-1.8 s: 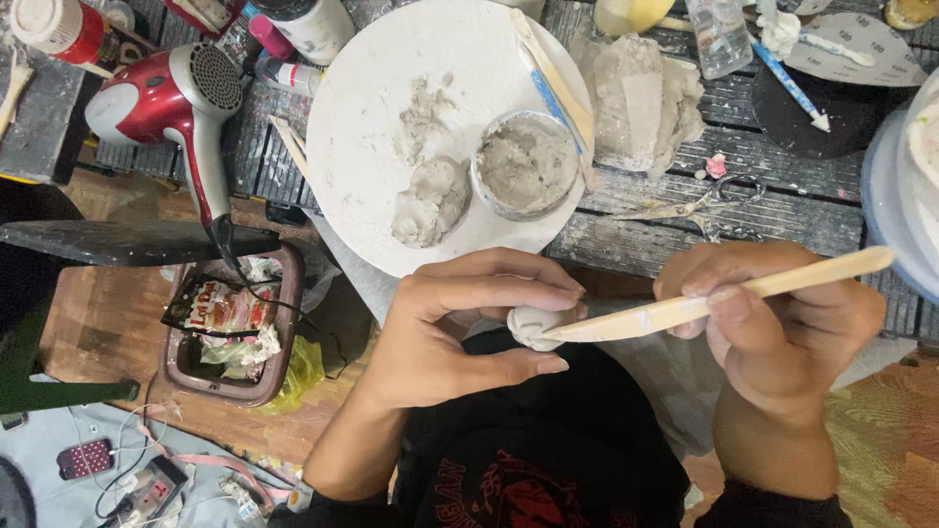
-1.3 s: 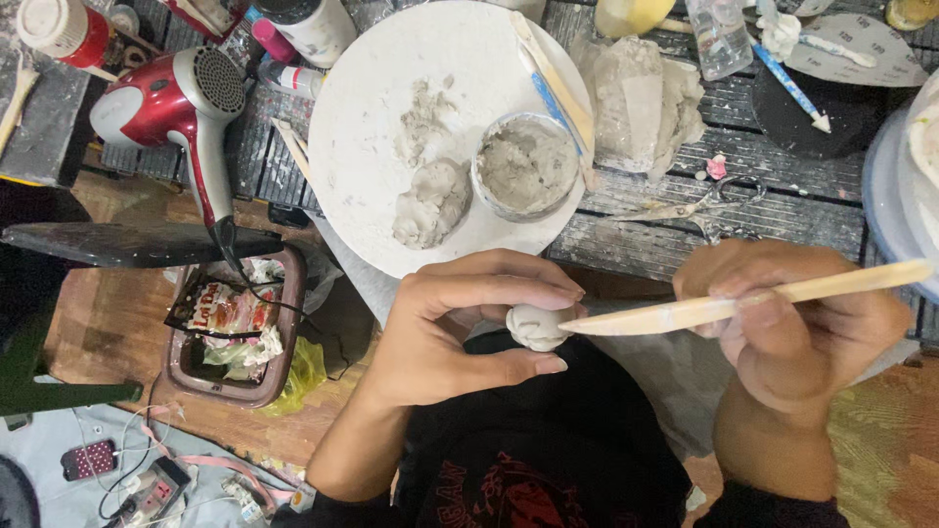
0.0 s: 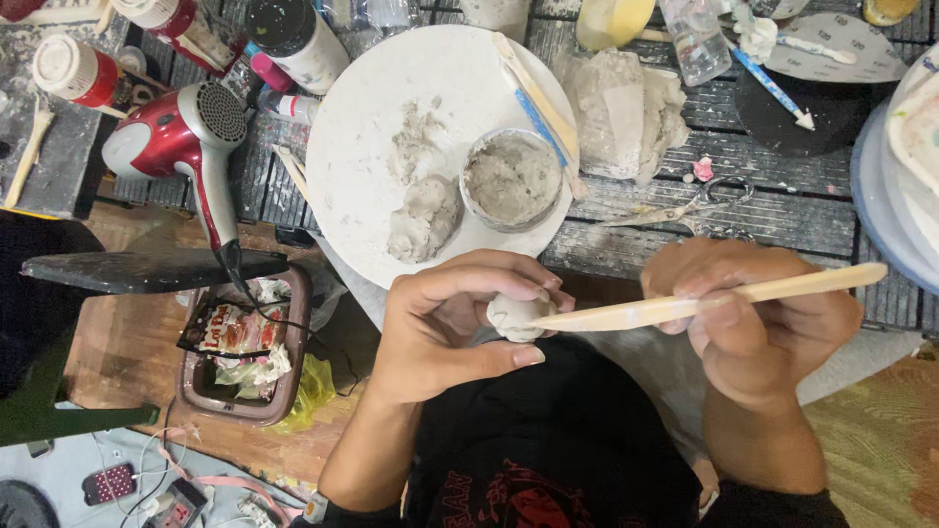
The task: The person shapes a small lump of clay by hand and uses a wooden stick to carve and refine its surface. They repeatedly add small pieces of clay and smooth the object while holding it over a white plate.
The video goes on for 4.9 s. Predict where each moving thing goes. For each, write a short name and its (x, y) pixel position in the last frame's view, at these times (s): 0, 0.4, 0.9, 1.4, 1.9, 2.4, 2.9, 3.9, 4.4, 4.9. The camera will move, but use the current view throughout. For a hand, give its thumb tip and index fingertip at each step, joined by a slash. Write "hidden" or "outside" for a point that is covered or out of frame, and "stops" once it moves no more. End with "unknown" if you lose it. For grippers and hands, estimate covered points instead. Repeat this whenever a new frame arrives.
small grey sculpted clay figure: (518, 315) (520, 315) (520, 316) (529, 319) (531, 320) (535, 319) (525, 295) (534, 340) (524, 370) (530, 346)
wooden sculpting knife: (707, 302) (688, 307) (675, 309) (713, 296) (728, 285) (719, 291) (720, 289) (765, 412) (740, 291) (764, 376)
left hand: (531, 362)/(531, 294) (531, 361)/(530, 292) (530, 360)/(525, 299) (531, 368)/(530, 287) (538, 366)/(532, 302) (544, 371)/(535, 307) (523, 343)/(546, 270) (537, 389)/(537, 314) (496, 410)/(542, 304) (510, 389)/(549, 306)
right hand: (713, 294)/(691, 277) (700, 301)/(680, 287) (698, 302)/(673, 288) (732, 288)/(694, 282) (740, 273)/(707, 267) (739, 280)/(706, 271) (746, 294)/(730, 274) (843, 431)/(803, 409) (797, 271)/(747, 284) (836, 389)/(792, 399)

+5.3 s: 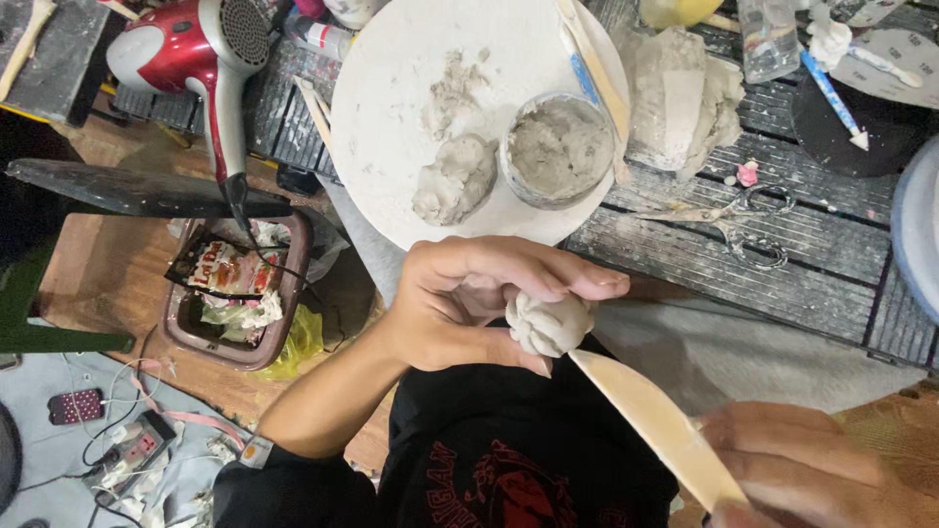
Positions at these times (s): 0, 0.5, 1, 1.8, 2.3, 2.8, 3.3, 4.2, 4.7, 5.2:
wooden sculpting knife: (687, 453) (670, 434) (696, 437) (753, 334) (819, 314) (796, 321) (800, 334) (806, 405) (725, 435) (736, 429)
left hand: (532, 366)/(551, 296) (536, 367)/(552, 304) (536, 357)/(544, 294) (542, 343)/(561, 300) (534, 356)/(569, 247) (536, 354)/(564, 295) (536, 356)/(563, 295) (528, 338)/(570, 292) (524, 338)/(570, 292) (524, 342)/(571, 300)
right hand: (713, 503)/(716, 456) (690, 486)/(698, 445) (716, 464)/(710, 439) (782, 323)/(762, 315) (904, 326)/(847, 309) (856, 322)/(796, 305) (861, 332)/(809, 309) (854, 451)/(840, 438) (745, 466)/(755, 453) (749, 449)/(764, 435)

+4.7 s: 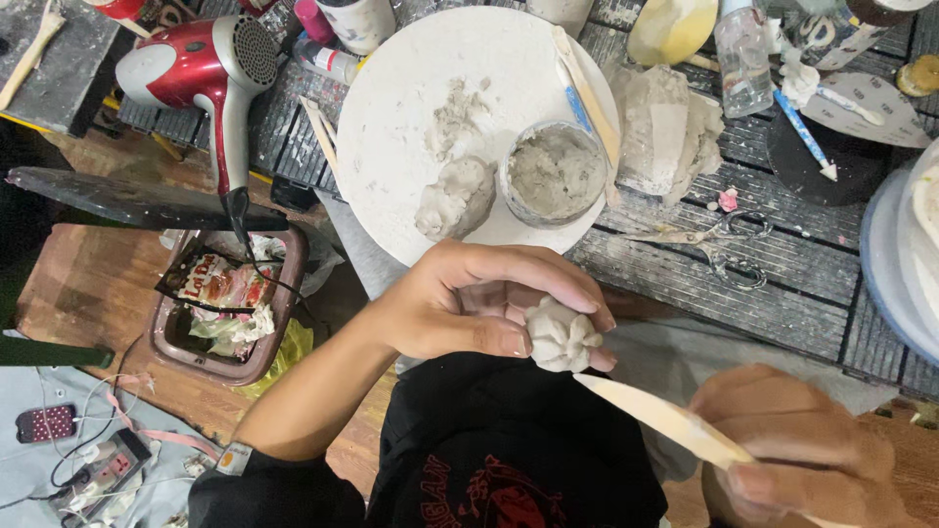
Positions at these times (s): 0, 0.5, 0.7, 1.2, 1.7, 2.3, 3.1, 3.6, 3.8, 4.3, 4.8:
small grey sculpted clay figure: (562, 336) (562, 342) (564, 345) (563, 350) (562, 353) (563, 358) (563, 356) (566, 356) (565, 356) (572, 351) (543, 276)
wooden sculpting knife: (713, 444) (723, 439) (713, 446) (763, 421) (774, 401) (769, 410) (762, 423) (761, 433) (761, 434) (802, 423) (740, 426)
left hand: (526, 350)/(569, 307) (526, 353)/(570, 314) (527, 359)/(571, 316) (529, 352)/(567, 319) (530, 356)/(568, 322) (528, 372)/(567, 331) (528, 386)/(566, 330) (533, 390)/(567, 330) (534, 384)/(568, 331) (543, 383)/(572, 317) (563, 323)/(537, 233)
right hand: (732, 474)/(741, 461) (736, 458)/(749, 445) (729, 471)/(737, 456) (815, 460)/(789, 433) (832, 435)/(787, 382) (819, 440)/(789, 416) (805, 448)/(785, 425) (818, 460)/(791, 439) (805, 458)/(785, 438) (851, 457)/(847, 438) (763, 475)/(759, 424)

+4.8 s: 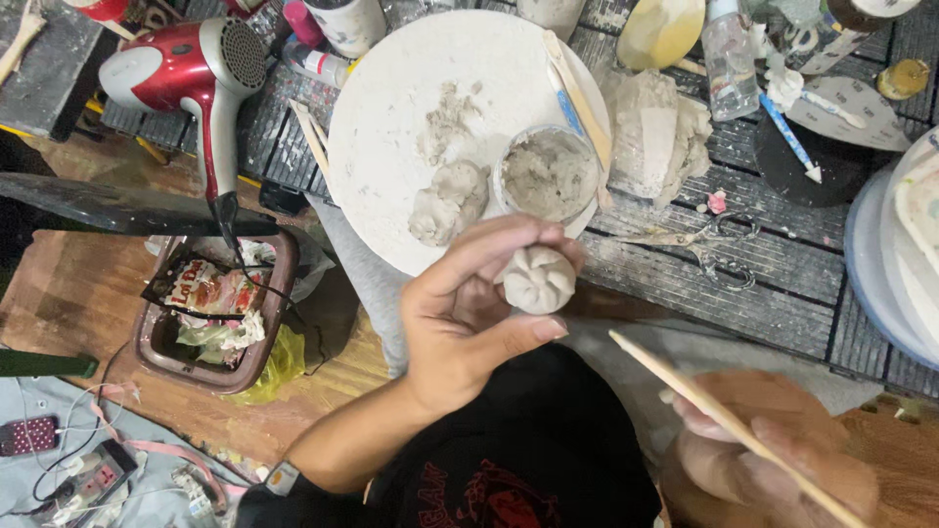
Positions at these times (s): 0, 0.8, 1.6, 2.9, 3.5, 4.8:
small grey sculpted clay figure: (538, 280) (544, 294) (545, 312) (557, 334) (558, 323) (575, 334)
wooden sculpting knife: (734, 425) (726, 357) (724, 365) (698, 442) (788, 394) (783, 194)
left hand: (559, 327)/(532, 237) (566, 341)/(539, 272) (563, 357)/(532, 289) (567, 370)/(553, 305) (539, 361)/(560, 271) (533, 306)/(609, 311)
right hand: (756, 473)/(751, 424) (776, 356)/(737, 348) (739, 356)/(753, 348) (743, 485)/(754, 440) (816, 460)/(804, 416) (713, 214)/(703, 231)

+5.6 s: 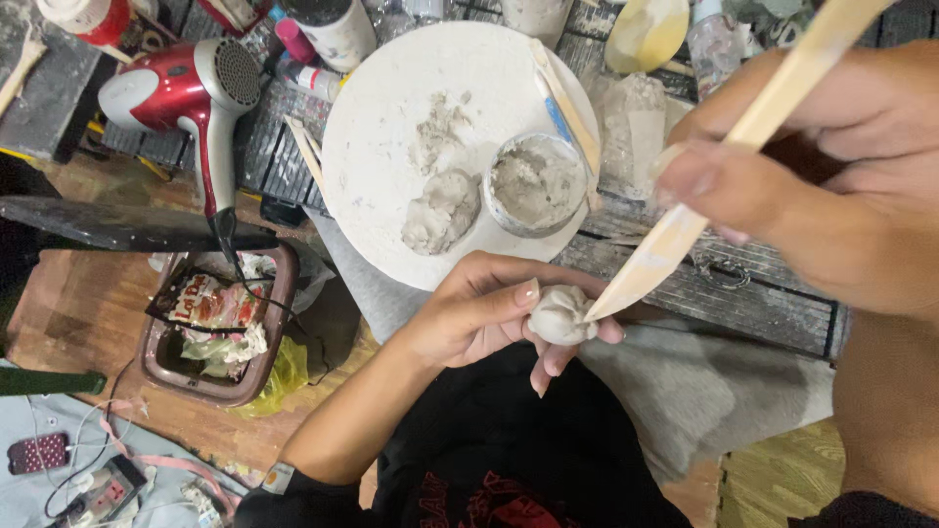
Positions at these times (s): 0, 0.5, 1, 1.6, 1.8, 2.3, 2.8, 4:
small grey sculpted clay figure: (560, 315) (559, 315) (559, 322) (559, 323) (557, 318) (536, 305) (514, 296) (401, 265)
wooden sculpting knife: (734, 151) (679, 143) (659, 156) (724, 150) (715, 192) (787, 290) (758, 337) (591, 213)
left hand: (523, 285)/(590, 287) (527, 282)/(589, 287) (529, 285)/(592, 292) (527, 309)/(588, 295) (526, 314)/(581, 291) (504, 322)/(539, 277) (479, 314)/(512, 270) (387, 294)/(395, 241)
right hand: (679, 186)/(681, 190) (639, 173)/(627, 168) (613, 177)/(609, 179) (674, 165)/(664, 171) (689, 201)/(672, 203) (859, 297)/(811, 290) (788, 359)/(757, 328) (573, 214)/(567, 190)

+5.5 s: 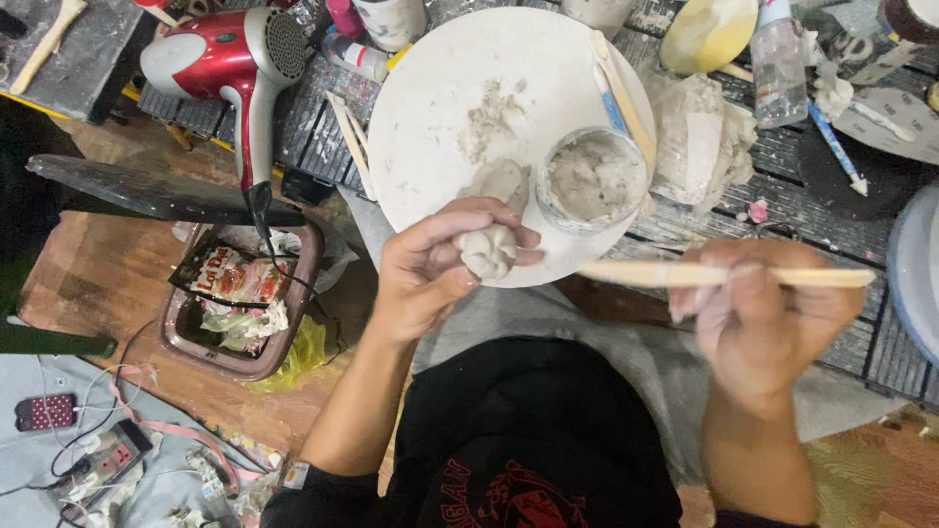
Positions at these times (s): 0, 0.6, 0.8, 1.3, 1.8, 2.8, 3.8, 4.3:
small grey sculpted clay figure: (489, 251) (523, 294) (527, 298) (538, 288) (543, 294) (599, 266) (605, 277) (606, 287)
wooden sculpting knife: (726, 276) (673, 314) (672, 309) (714, 403) (682, 402) (683, 408) (679, 422) (750, 429)
left hand: (470, 278)/(485, 222) (508, 324)/(516, 276) (512, 330)/(523, 277) (556, 299)/(520, 271) (560, 303)/(520, 282) (609, 277)/(575, 259) (614, 285)/(585, 271) (621, 301)/(590, 276)
right hand: (749, 266)/(727, 258) (719, 301)/(681, 314) (716, 296)/(678, 313) (752, 430)/(724, 381) (710, 440)/(700, 379) (698, 438)/(721, 415) (683, 410)/(686, 395) (762, 474)/(747, 415)

